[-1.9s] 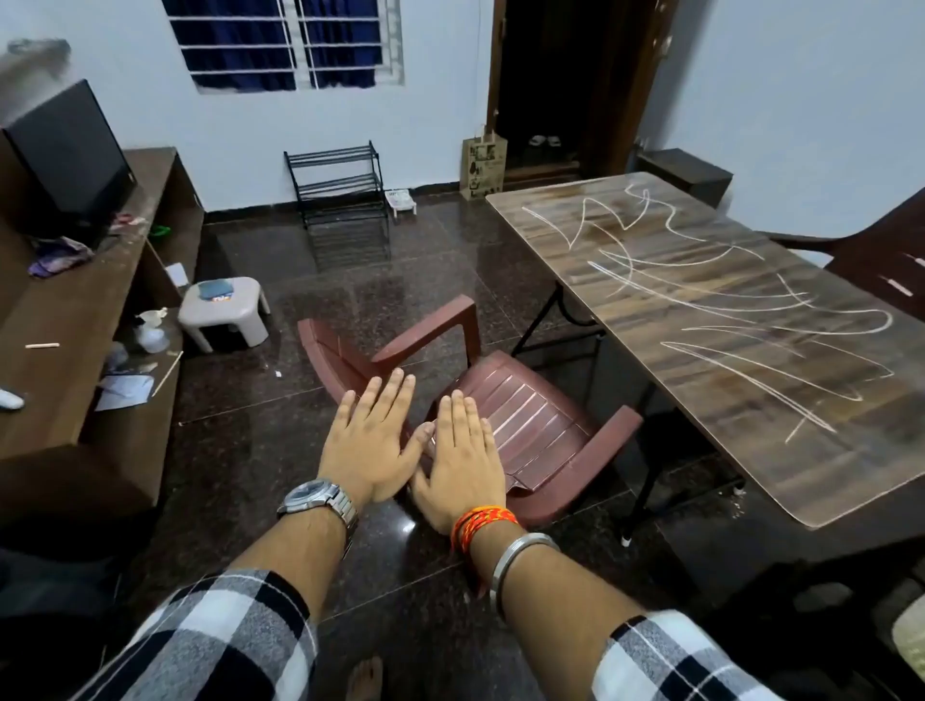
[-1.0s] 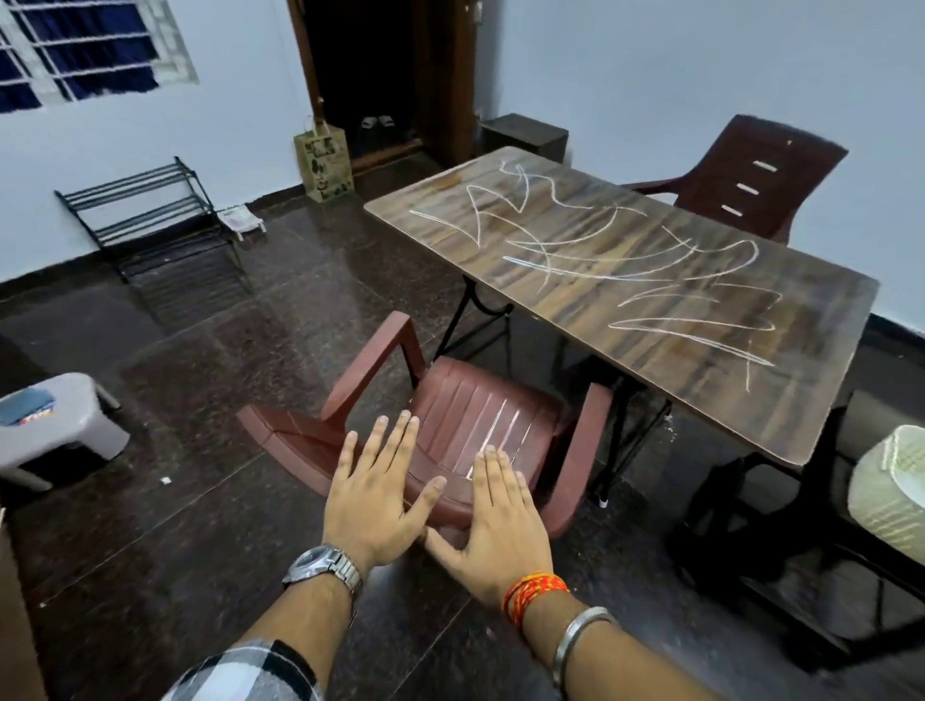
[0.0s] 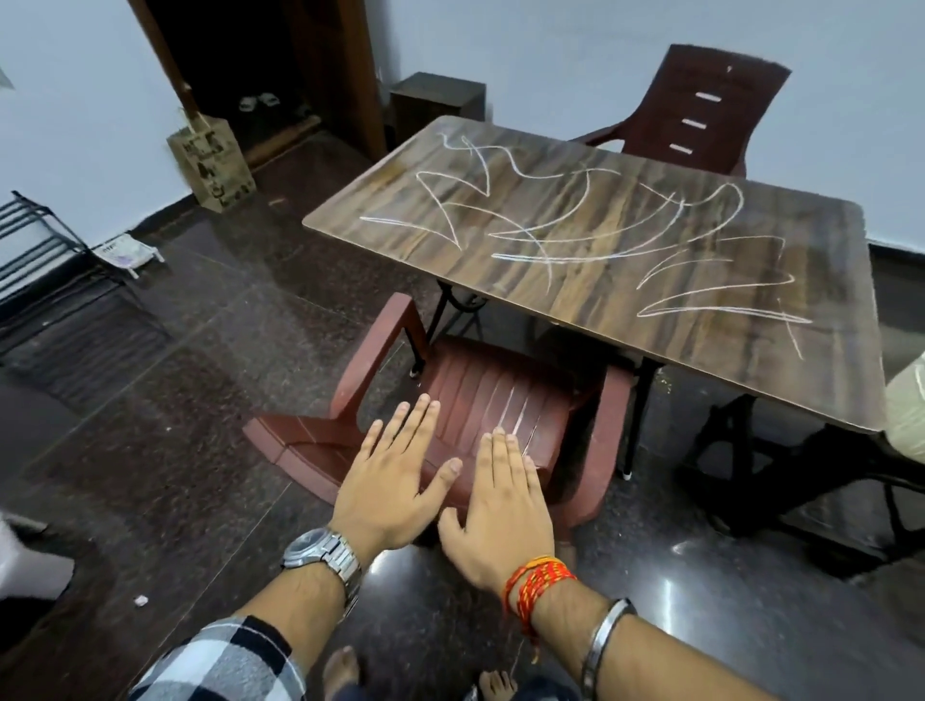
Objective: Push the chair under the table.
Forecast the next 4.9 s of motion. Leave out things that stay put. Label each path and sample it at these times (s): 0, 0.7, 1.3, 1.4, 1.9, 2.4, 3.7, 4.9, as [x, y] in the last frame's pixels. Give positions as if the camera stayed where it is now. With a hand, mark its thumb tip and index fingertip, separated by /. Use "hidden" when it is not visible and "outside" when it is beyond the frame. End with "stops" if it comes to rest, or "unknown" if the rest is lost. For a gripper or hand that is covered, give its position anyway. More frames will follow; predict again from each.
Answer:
maroon plastic armchair: [462, 426] [499, 450] [500, 427] [505, 428] [511, 415] outside stops
left hand: [452, 459]/[431, 397] [368, 439]/[386, 387] [377, 392]/[393, 341] [381, 392]/[397, 340] [396, 381]/[404, 330] [359, 339]/[367, 299] [358, 102]/[374, 100] [564, 11]/[585, 18]
right hand: [449, 500]/[488, 424] [374, 451]/[443, 412] [381, 398]/[454, 381] [392, 404]/[461, 402] [401, 395]/[469, 383] [370, 365]/[403, 346] [370, 128]/[396, 129] [564, 37]/[579, 41]

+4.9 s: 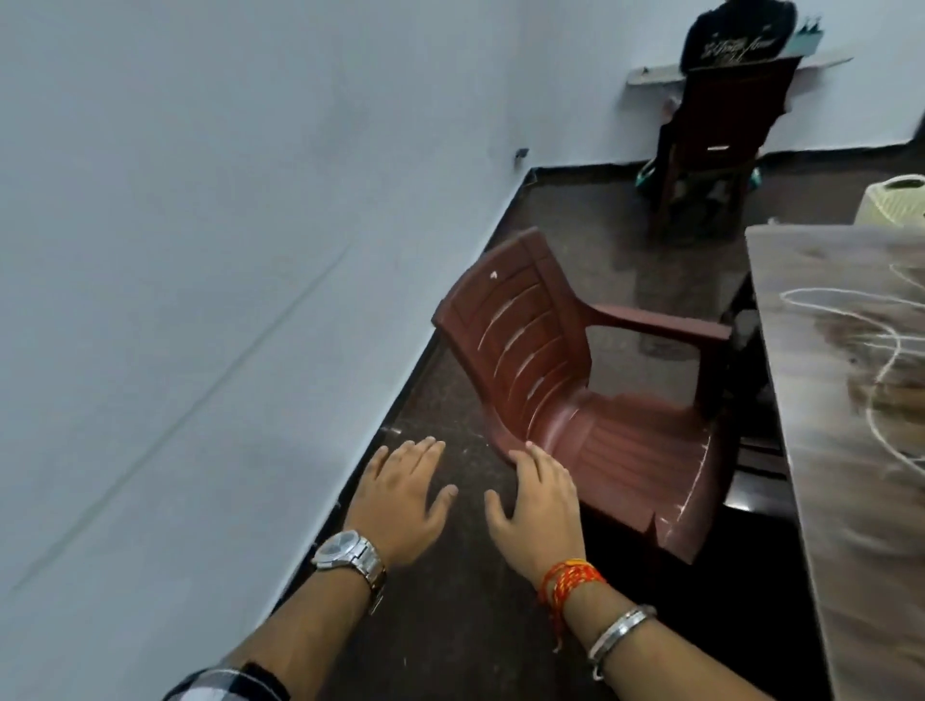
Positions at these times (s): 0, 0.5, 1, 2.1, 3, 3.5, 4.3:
maroon plastic armchair: [585, 405] [585, 405] [585, 405] [620, 444] [684, 496] [697, 513] [710, 550]
left hand: [453, 487]/[443, 437] [447, 281]/[460, 260] [480, 245]/[509, 240] [513, 265]/[553, 259] [558, 302]/[593, 287] [564, 310]/[599, 305] [550, 307]/[589, 302]
right hand: [489, 498]/[510, 458] [439, 293]/[471, 275] [466, 257]/[504, 256] [496, 277]/[532, 296] [531, 312]/[582, 331] [537, 314]/[591, 341] [537, 314]/[590, 344]

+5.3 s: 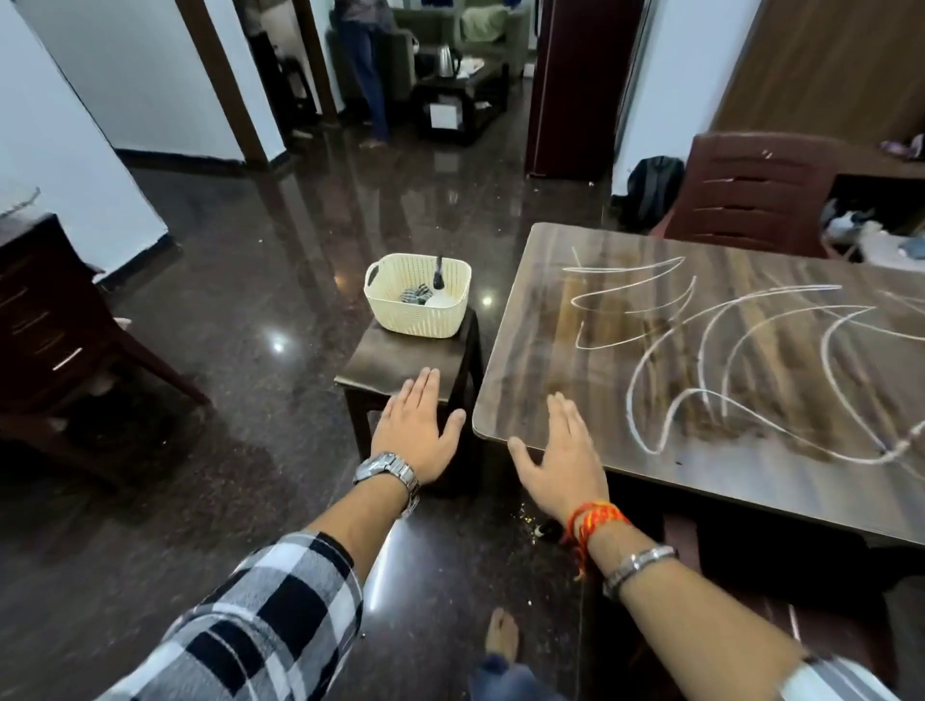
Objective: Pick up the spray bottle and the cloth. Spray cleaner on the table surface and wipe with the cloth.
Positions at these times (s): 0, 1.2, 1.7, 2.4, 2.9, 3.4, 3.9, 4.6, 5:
white spray bottle with black trigger: [438, 289] [429, 283] [430, 278] [496, 253] [591, 312] [620, 304] [640, 297] [667, 318] [670, 388]
green checkered cloth: [416, 295] [405, 265] [411, 271] [475, 210] [542, 238] [549, 236] [553, 230] [580, 238] [571, 273]
left hand: [458, 408]/[430, 365] [413, 297]/[420, 279] [408, 294]/[408, 294] [482, 227]/[493, 215] [539, 262]/[548, 251] [543, 255]/[547, 244] [546, 249]/[547, 235] [573, 254]/[568, 240] [561, 287]/[559, 274]
right hand: [514, 434]/[555, 389] [429, 281]/[444, 276] [428, 280]/[441, 267] [511, 211]/[510, 219] [598, 270]/[592, 276] [611, 259]/[612, 265] [633, 252]/[636, 260] [657, 267]/[660, 276] [634, 332]/[633, 341]

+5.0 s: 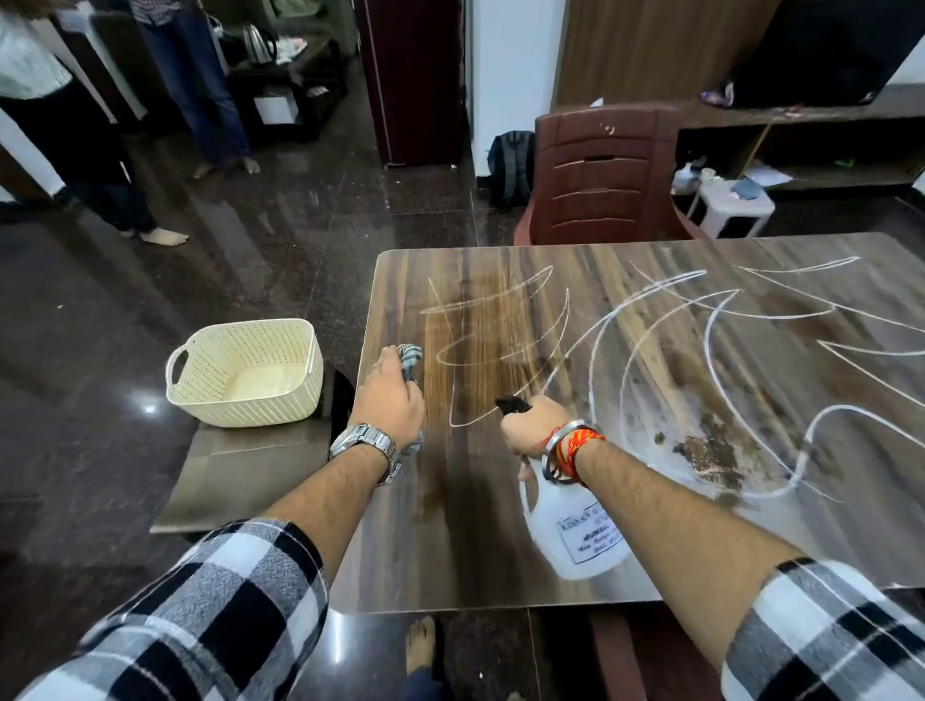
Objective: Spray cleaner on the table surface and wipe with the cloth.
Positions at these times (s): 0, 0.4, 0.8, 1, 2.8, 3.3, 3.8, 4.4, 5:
white spray bottle with black trigger: [567, 506] [613, 623] [613, 608] [604, 568] hidden [777, 547] [674, 566] [543, 437] [538, 330]
green checkered cloth: [408, 373] [393, 413] [406, 419] [425, 423] [545, 306] [564, 376] [475, 469] [414, 423] [419, 276]
left hand: [404, 382]/[399, 358] [390, 426]/[385, 394] [405, 431]/[398, 404] [421, 433]/[417, 409] [543, 310]/[534, 291] [562, 380]/[553, 351] [519, 482]/[501, 448] [444, 409]/[402, 402] [447, 263]/[406, 261]
right hand: [509, 428]/[512, 432] [531, 537]/[529, 530] [564, 506]/[572, 514] [563, 475]/[561, 479] unknown

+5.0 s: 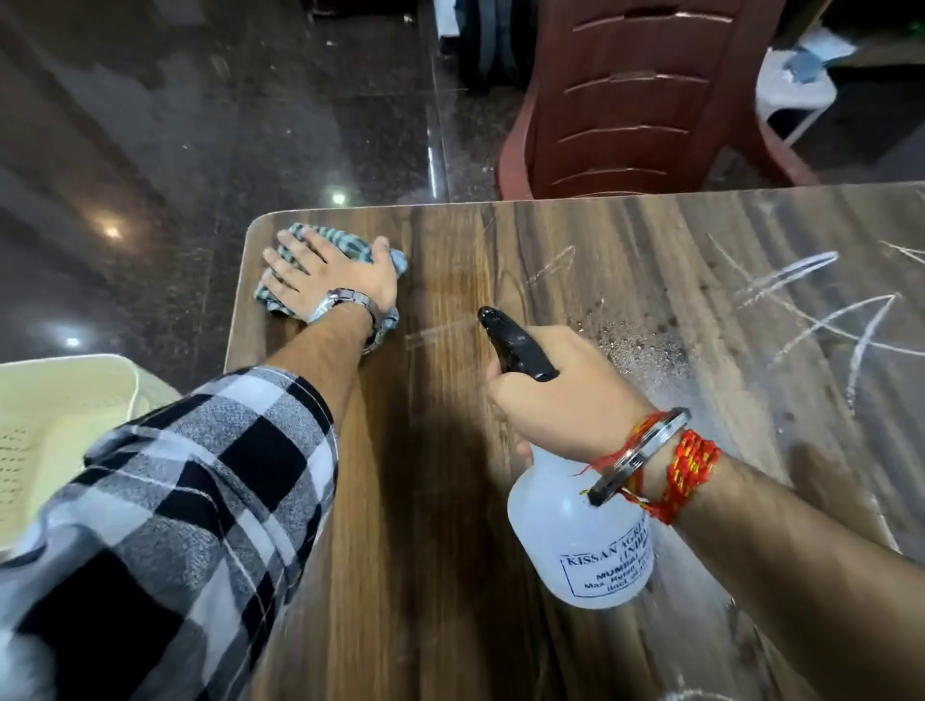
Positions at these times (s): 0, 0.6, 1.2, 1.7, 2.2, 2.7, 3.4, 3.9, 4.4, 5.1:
white spray bottle with black trigger: [575, 494] [626, 470] [732, 616] outside outside outside outside outside [918, 641] outside
green checkered cloth: [330, 269] [379, 242] [507, 330] [279, 524] outside outside outside [555, 387] [542, 227] [645, 315]
left hand: [381, 243]/[302, 235] [438, 223]/[366, 200] [568, 329]/[498, 279] [353, 488]/[245, 470] outside/[536, 627] outside outside [632, 376]/[530, 339] [620, 222]/[544, 185] [735, 333]/[662, 270]
right hand: [502, 378]/[506, 396] [580, 356]/[572, 361] [679, 476]/[674, 490] [643, 685]/[617, 659] outside outside outside [868, 645]/[859, 645] [861, 506]/[866, 483] outside

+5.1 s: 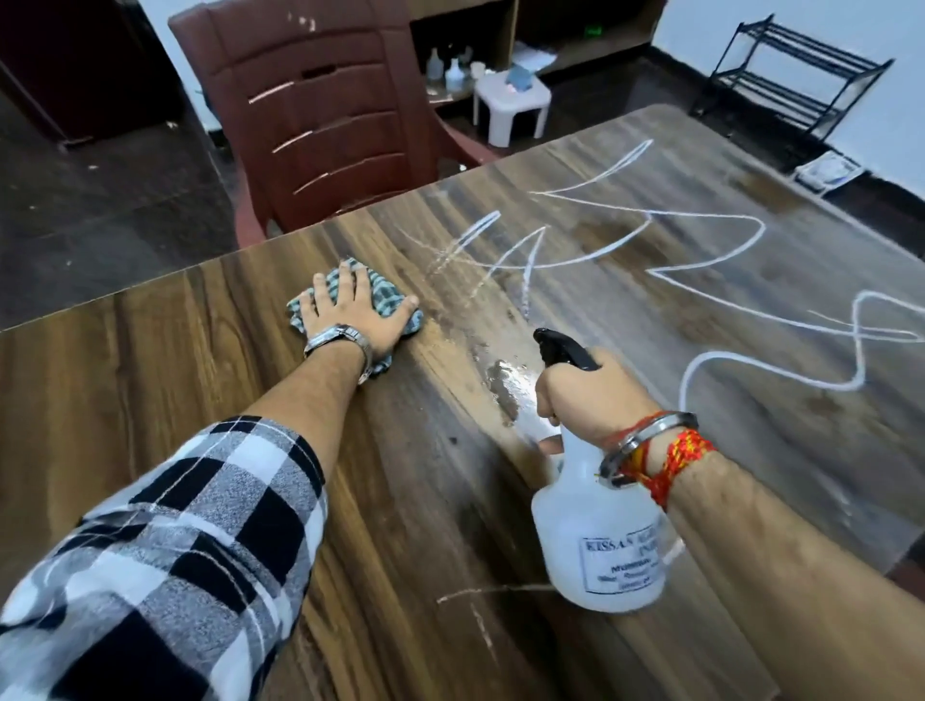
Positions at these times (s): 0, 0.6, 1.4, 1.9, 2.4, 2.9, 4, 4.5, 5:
white spray bottle with black trigger: [594, 506] outside outside outside [725, 450] [700, 400] outside outside outside
green checkered cloth: [354, 311] [545, 621] outside [595, 515] [445, 301] [407, 227] [716, 526] [706, 675] [660, 675]
left hand: [417, 298]/[361, 270] [638, 647]/[555, 539] outside/[494, 633] [674, 503]/[568, 450] [509, 283]/[432, 261] [463, 213]/[403, 195] [812, 575]/[736, 463] outside/[721, 597] [734, 662]/[634, 556]
right hand: [541, 398]/[534, 387] [713, 590]/[690, 570] outside [840, 560]/[823, 571] [656, 347]/[665, 357] [648, 317]/[650, 325] outside outside outside

